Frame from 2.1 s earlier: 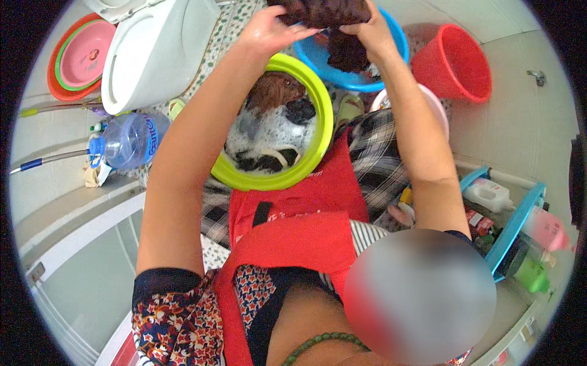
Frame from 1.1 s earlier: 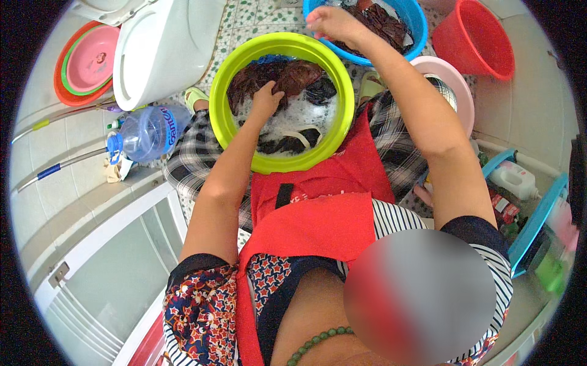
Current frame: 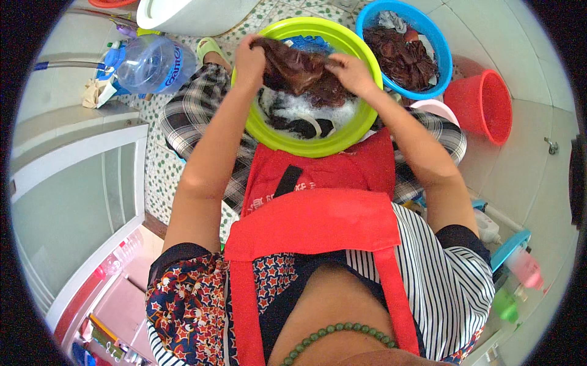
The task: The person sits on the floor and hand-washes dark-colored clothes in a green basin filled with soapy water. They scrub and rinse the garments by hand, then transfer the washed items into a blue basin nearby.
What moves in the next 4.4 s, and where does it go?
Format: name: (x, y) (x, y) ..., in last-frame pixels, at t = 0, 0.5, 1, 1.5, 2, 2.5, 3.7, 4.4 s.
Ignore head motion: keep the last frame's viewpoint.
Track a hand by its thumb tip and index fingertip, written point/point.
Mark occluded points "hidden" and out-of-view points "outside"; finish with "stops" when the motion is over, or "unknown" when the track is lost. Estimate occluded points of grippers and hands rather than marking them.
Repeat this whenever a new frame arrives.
reddish-brown garment: (301, 71) (310, 77) (309, 74) (309, 71) (313, 50) (320, 82) (305, 75) (304, 78)
left hand: (262, 50)/(266, 41) (301, 95)/(303, 76) (297, 104)/(298, 96) (272, 78)/(272, 73) (283, 70)/(291, 67) (296, 62)/(301, 63) (273, 76)/(278, 74) (305, 102)/(302, 78)
right hand: (326, 69)/(325, 61) (311, 100)/(309, 78) (313, 94)/(312, 79) (336, 43)/(329, 38) (323, 2)/outside (305, 72)/(309, 61) (330, 56)/(332, 53) (317, 88)/(319, 77)

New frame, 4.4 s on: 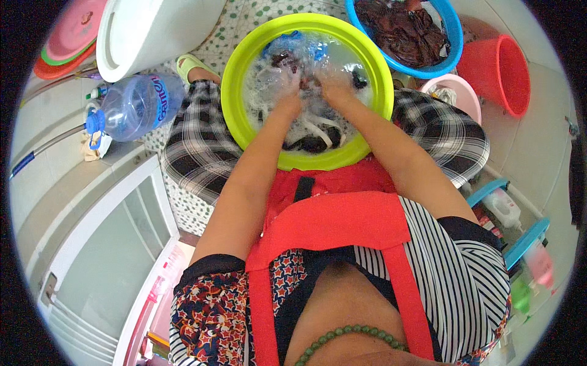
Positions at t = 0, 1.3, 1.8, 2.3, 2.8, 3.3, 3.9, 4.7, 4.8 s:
reddish-brown garment: (301, 77) (301, 82) (299, 75) (306, 91) (296, 90) (301, 74) (299, 81) (295, 91) (296, 83)
left hand: (309, 99)/(299, 73) (290, 84)/(303, 79) (280, 81)/(307, 77) (289, 87)/(307, 82) (282, 86)/(293, 81) (306, 97)/(303, 69) (307, 94)/(302, 85) (292, 83)/(303, 81) (284, 85)/(297, 82)
right hand: (318, 83)/(317, 69) (282, 111)/(288, 104) (298, 100)/(300, 85) (292, 97)/(300, 90) (305, 72)/(313, 69) (319, 82)/(314, 63) (323, 79)/(321, 67) (298, 79)/(304, 76) (283, 103)/(288, 96)

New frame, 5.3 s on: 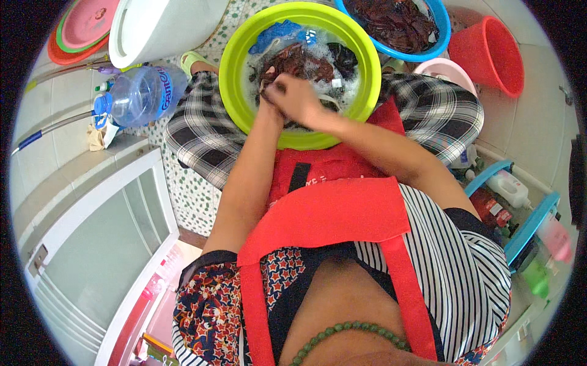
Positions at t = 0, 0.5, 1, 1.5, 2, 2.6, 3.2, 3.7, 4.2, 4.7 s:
reddish-brown garment: (293, 68) (293, 63) (296, 65) (298, 60) (297, 78) (309, 77) (302, 89) (306, 87) (316, 92) (298, 88)
left hand: (274, 69)/(289, 61) (288, 79)/(277, 64) (293, 92)/(296, 70) (295, 71)/(286, 63) (293, 78)/(303, 73) (279, 71)/(297, 76) (282, 70)/(294, 63) (298, 79)/(268, 69) (291, 69)/(289, 71) (277, 72)/(291, 67)
right hand: (273, 89)/(279, 85) (316, 51)/(321, 41) (316, 75)/(313, 61) (312, 55)/(317, 51) (298, 74)/(304, 71) (310, 68)/(307, 61) (295, 59)/(304, 57) (316, 84)/(306, 67) (316, 76)/(312, 65) (266, 105)/(269, 97)

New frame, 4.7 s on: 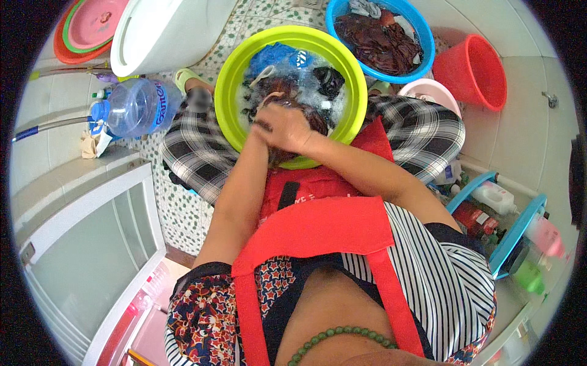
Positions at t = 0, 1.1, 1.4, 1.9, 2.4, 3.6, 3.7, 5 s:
reddish-brown garment: (290, 110) (305, 123) (284, 102) (296, 108) (306, 97) (319, 121) (321, 122) (298, 116)
left hand: (271, 94)/(284, 89) (287, 100)/(280, 101) (268, 78)/(283, 78) (283, 90)/(287, 76) (293, 94)/(307, 73) (298, 131)/(297, 126) (297, 129)/(296, 124) (288, 80)/(298, 78)
right hand: (260, 125)/(263, 117) (306, 100)/(298, 85) (274, 108)/(273, 96) (308, 106)/(313, 95) (325, 47)/(308, 57) (319, 100)/(310, 94) (318, 100)/(310, 94) (272, 83)/(283, 89)

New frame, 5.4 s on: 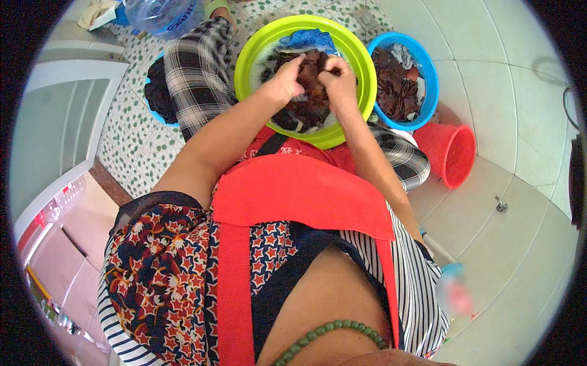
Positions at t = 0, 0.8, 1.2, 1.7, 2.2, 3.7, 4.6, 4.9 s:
reddish-brown garment: (310, 88) (308, 101) (307, 103) (300, 96) hidden (298, 91) (290, 125) (294, 116)
left hand: (307, 55)/(322, 57) (312, 78)/(320, 79) (300, 75)/(308, 81) (304, 92)/(305, 75) (303, 87)/(300, 84) (308, 59)/(304, 62) (286, 100)/(286, 96) (299, 86)/(298, 84)
right hand: (318, 73)/(323, 69) (323, 68)/(326, 75) (320, 75)/(324, 78) (301, 109)/(304, 89) (307, 104)/(312, 96) (309, 71)/(313, 69) (301, 105)/(307, 94) (309, 89)/(311, 78)

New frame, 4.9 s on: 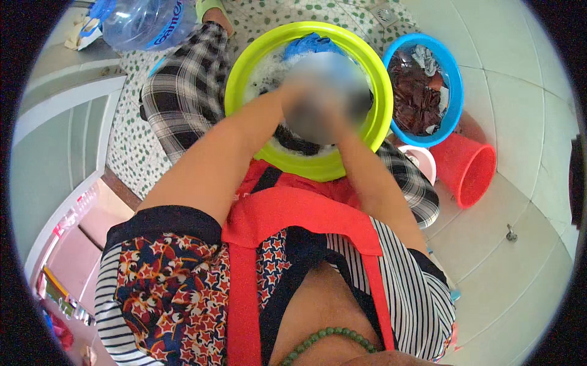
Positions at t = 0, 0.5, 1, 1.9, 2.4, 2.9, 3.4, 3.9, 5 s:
reddish-brown garment: (301, 128) (310, 112) (314, 112) (322, 112) (359, 121) (317, 119) (297, 108) (293, 85) (308, 102)
left hand: (307, 94)/(306, 90) (312, 95)/(314, 85) (301, 113)/(302, 108) (313, 103)/(324, 123) (324, 115)/(345, 122) (305, 86)/(344, 98) (312, 78)/(325, 88) (297, 57)/(317, 62) (296, 80)/(317, 85)
right hand: (317, 99)/(320, 86) (305, 107)/(310, 92) (304, 112)/(309, 100) (329, 92)/(338, 87) (426, 120)/(444, 109) (321, 117)/(331, 114) (306, 90)/(309, 87) (301, 97)/(309, 77) (274, 111)/(287, 106)

